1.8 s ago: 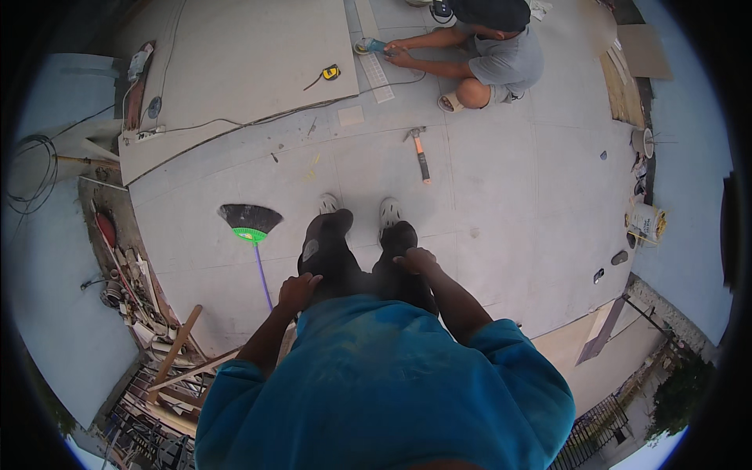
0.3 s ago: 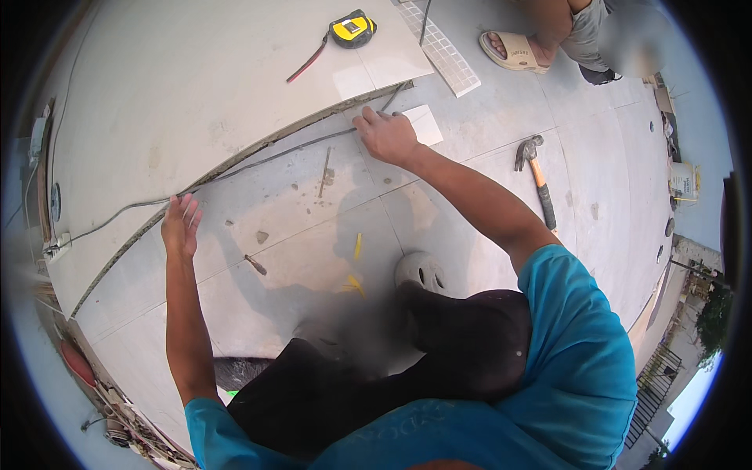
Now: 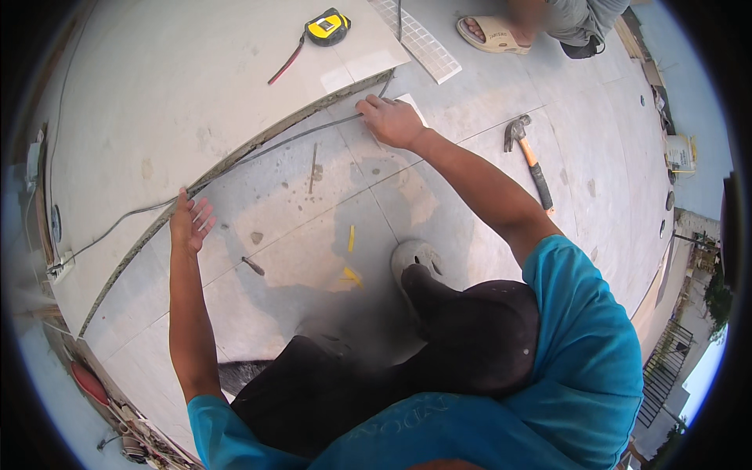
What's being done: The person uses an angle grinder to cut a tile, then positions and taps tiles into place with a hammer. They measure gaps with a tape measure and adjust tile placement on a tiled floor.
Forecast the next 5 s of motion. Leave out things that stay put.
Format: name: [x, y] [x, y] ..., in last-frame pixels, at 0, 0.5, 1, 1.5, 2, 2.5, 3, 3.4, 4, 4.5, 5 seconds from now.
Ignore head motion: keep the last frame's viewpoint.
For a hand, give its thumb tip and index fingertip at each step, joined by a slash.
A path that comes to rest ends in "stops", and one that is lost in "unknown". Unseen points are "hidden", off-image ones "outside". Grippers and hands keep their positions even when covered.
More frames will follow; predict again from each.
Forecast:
yellow and black tape measure: [328, 28] [328, 28] [328, 28] [353, 91] [382, 170] [417, 212] [399, 217] stops
grey power cable: [282, 143] [284, 123] [222, 55] [103, 203] stops
thin brown stick: [313, 168] [313, 168] [313, 168] [313, 168] [313, 168] [313, 168] [312, 175] [333, 216] stops
left hand: [184, 190]/[192, 197] [169, 183]/[181, 185] [131, 148]/[135, 146] [179, 203]/[166, 204] [192, 209]/[162, 227] [240, 205]/[206, 197] [291, 181]/[266, 154] [301, 179]/[287, 151] [292, 220]/[268, 187] [283, 203]/[260, 173] [290, 250]/[289, 233]
right hand: [370, 122]/[365, 112] [408, 88]/[396, 78] [316, 11]/outside [318, 30]/[331, 9] [395, 176]/[375, 144] [426, 225]/[410, 193] [332, 162]/[313, 154] [327, 193]/[310, 173] [298, 197]/[285, 171] [301, 202]/[282, 172] [373, 196]/[376, 153]

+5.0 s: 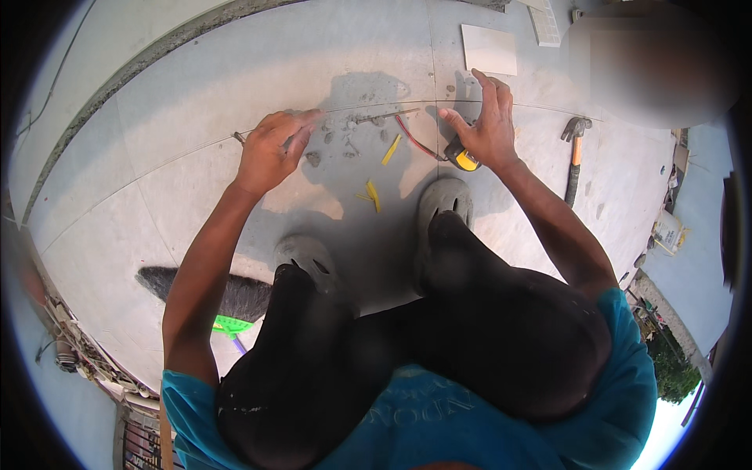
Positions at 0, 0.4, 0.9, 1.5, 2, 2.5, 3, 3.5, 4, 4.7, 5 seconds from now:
yellow and black tape measure: [463, 155] [476, 143] [488, 161] [455, 185] [428, 196] [404, 222] [384, 230] [376, 211] [376, 189] [379, 208] [371, 203]
left hand: [310, 138]/[318, 115] [335, 104]/[322, 60] [429, 66]/[430, 22] [413, 52]/[412, 11] [235, 91]/[191, 95] [296, 64]/[271, 31] [235, 71]/[198, 58] [326, 126]/[329, 109] [374, 184]/[372, 169] [381, 204]/[375, 183] [371, 208]/[353, 196]
right hand: [440, 113]/[469, 71] [460, 157]/[485, 129] [471, 177]/[485, 143] [452, 208]/[432, 170] [434, 196]/[410, 174] [420, 214]/[397, 183] [406, 219]/[381, 200] [380, 206]/[377, 180] [377, 208]/[369, 148] [379, 221]/[363, 170] [369, 230]/[361, 170]

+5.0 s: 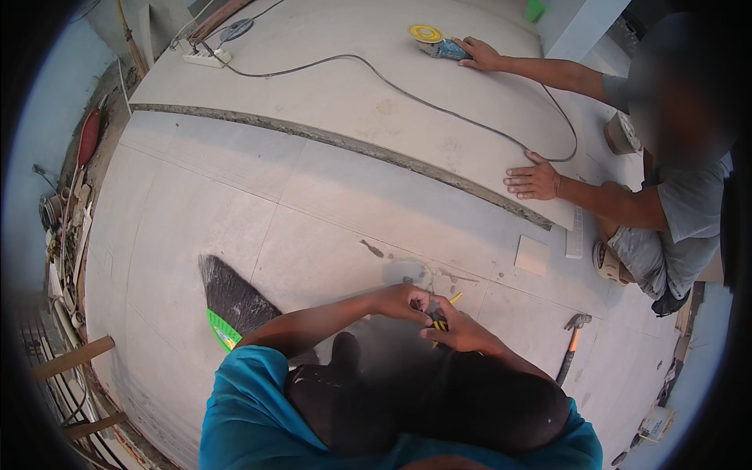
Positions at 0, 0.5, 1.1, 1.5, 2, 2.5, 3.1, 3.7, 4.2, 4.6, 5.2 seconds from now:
yellow and black tape measure: [436, 316] [433, 323] [560, 339] [524, 248] [477, 231] [465, 221] [455, 188] [447, 182] [449, 189] [526, 213] [585, 337]
left hand: [428, 324]/[418, 315] [419, 315]/[420, 309] [303, 173]/[304, 170] [332, 162]/[331, 157] [330, 156]/[328, 150] [329, 146]/[328, 141] [324, 144]/[328, 141] [324, 145]/[329, 144] [325, 145]/[329, 144] [338, 162]/[337, 156] [491, 217]/[487, 211]
right hand: [424, 335]/[430, 301] [424, 331]/[431, 309] [560, 315]/[563, 321] [549, 211]/[547, 230] [469, 186]/[476, 202] [463, 176]/[465, 197] [466, 142]/[471, 160] [479, 131]/[486, 151] [481, 139]/[489, 158] [542, 176]/[544, 190] [609, 319]/[601, 319]

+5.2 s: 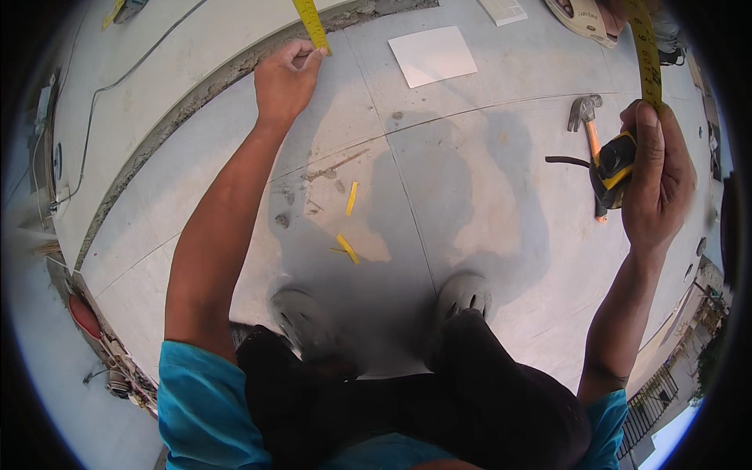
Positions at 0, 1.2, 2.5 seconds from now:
yellow and black tape measure: [615, 168] [587, 124] hidden
left hand: [325, 54]/[317, 50] [374, 21]/[360, 23] unknown
right hand: [653, 123]/[632, 119] [601, 89]/[600, 75] unknown

